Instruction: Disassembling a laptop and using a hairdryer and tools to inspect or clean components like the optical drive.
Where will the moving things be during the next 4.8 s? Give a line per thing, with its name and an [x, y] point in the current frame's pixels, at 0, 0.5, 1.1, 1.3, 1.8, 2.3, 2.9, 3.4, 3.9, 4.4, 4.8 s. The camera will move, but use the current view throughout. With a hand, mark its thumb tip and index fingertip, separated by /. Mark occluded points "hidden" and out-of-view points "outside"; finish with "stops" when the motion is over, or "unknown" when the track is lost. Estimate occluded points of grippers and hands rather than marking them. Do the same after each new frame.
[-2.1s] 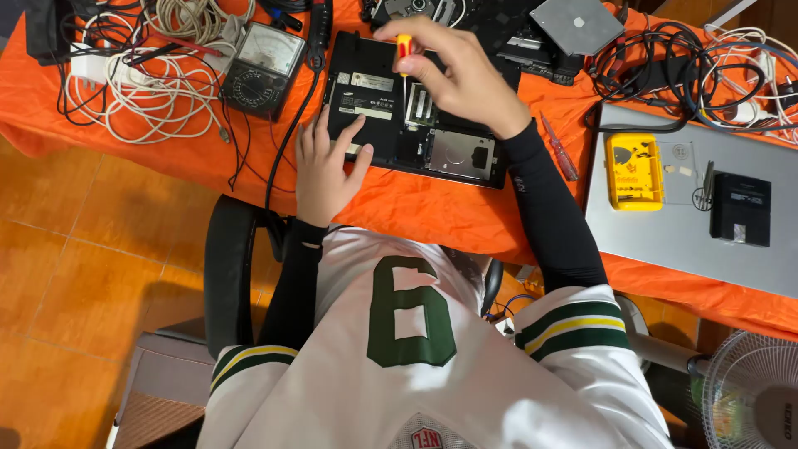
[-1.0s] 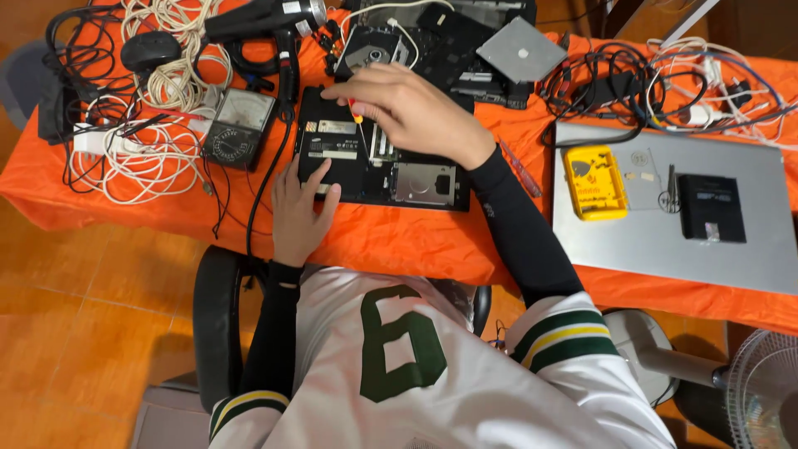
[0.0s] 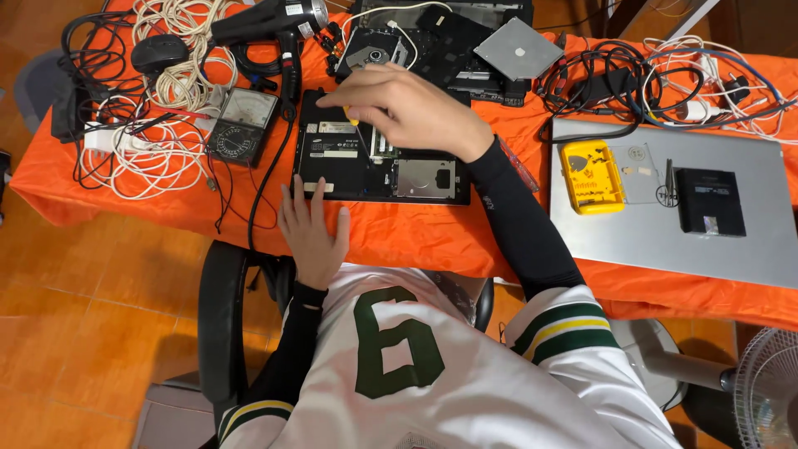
left hand: [342, 210]/[321, 180] [329, 209]/[307, 182] [320, 219]/[315, 185] [319, 218]/[314, 187] [319, 218]/[315, 186] [309, 181]/[296, 160] [325, 170]/[306, 144] stops
right hand: [354, 112]/[324, 102] [351, 111]/[330, 93] [335, 128]/[313, 121] [337, 124]/[317, 119] [347, 128]/[327, 115] [347, 121]/[327, 104] [349, 129]/[327, 113] [351, 121]/[327, 98] [341, 133]/[324, 116] [344, 124]/[327, 107] [349, 123]/[327, 103]

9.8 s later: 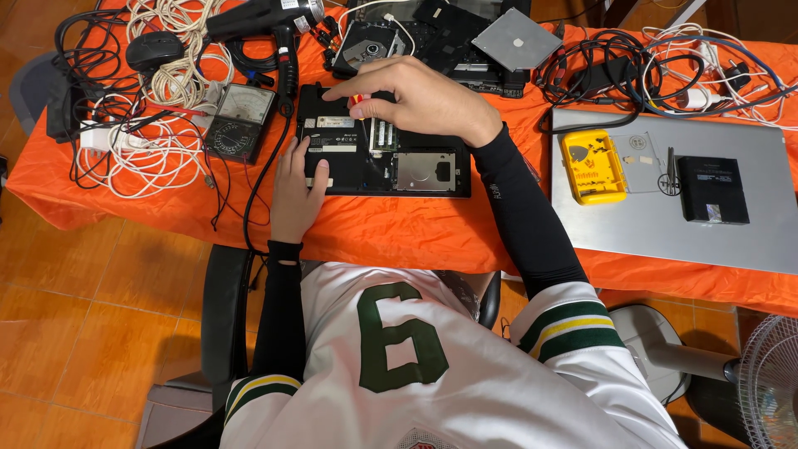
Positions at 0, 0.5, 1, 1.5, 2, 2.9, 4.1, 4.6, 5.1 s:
right hand: [350, 117]/[327, 95] [347, 118]/[335, 99] [343, 106]/[328, 97] [350, 99]/[330, 84] [349, 99]/[330, 82] [348, 102]/[329, 82] [349, 106]/[328, 86] [350, 98]/[327, 81] [348, 106]/[328, 90]

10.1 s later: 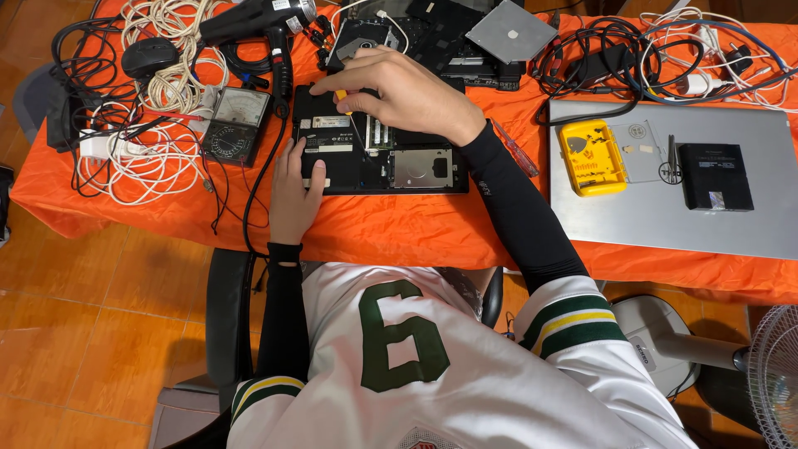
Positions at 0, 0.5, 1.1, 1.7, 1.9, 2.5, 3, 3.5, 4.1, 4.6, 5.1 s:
right hand: [340, 110]/[316, 90] [339, 109]/[315, 86] [337, 111]/[317, 91] [343, 107]/[320, 84] [342, 113]/[321, 91] [339, 121]/[319, 98] [337, 120]/[316, 96] [340, 128]/[322, 100] [338, 123]/[317, 93] [343, 123]/[320, 93] [354, 96]/[333, 75]

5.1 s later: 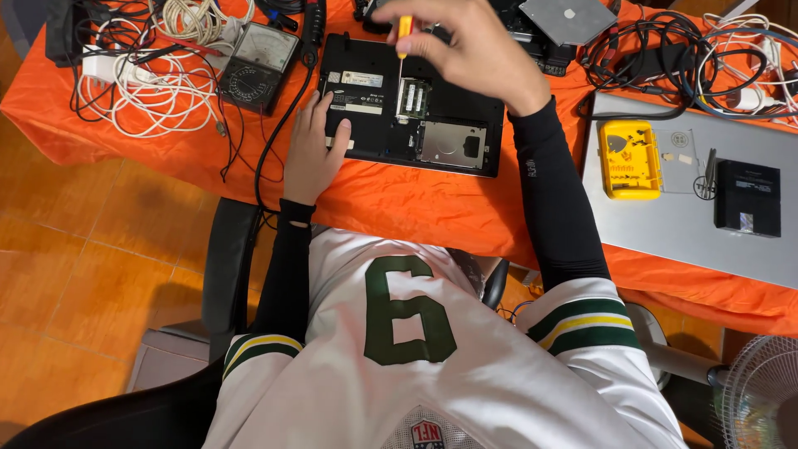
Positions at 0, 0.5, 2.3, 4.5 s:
red and yellow screwdriver: [403, 50] [433, 13] [456, 12] hidden
left hand: [346, 126]/[328, 95] [346, 126]/[328, 97] [345, 128]/[326, 99] [345, 126]/[304, 87]
right hand: [400, 45]/[381, 17] outside outside unknown

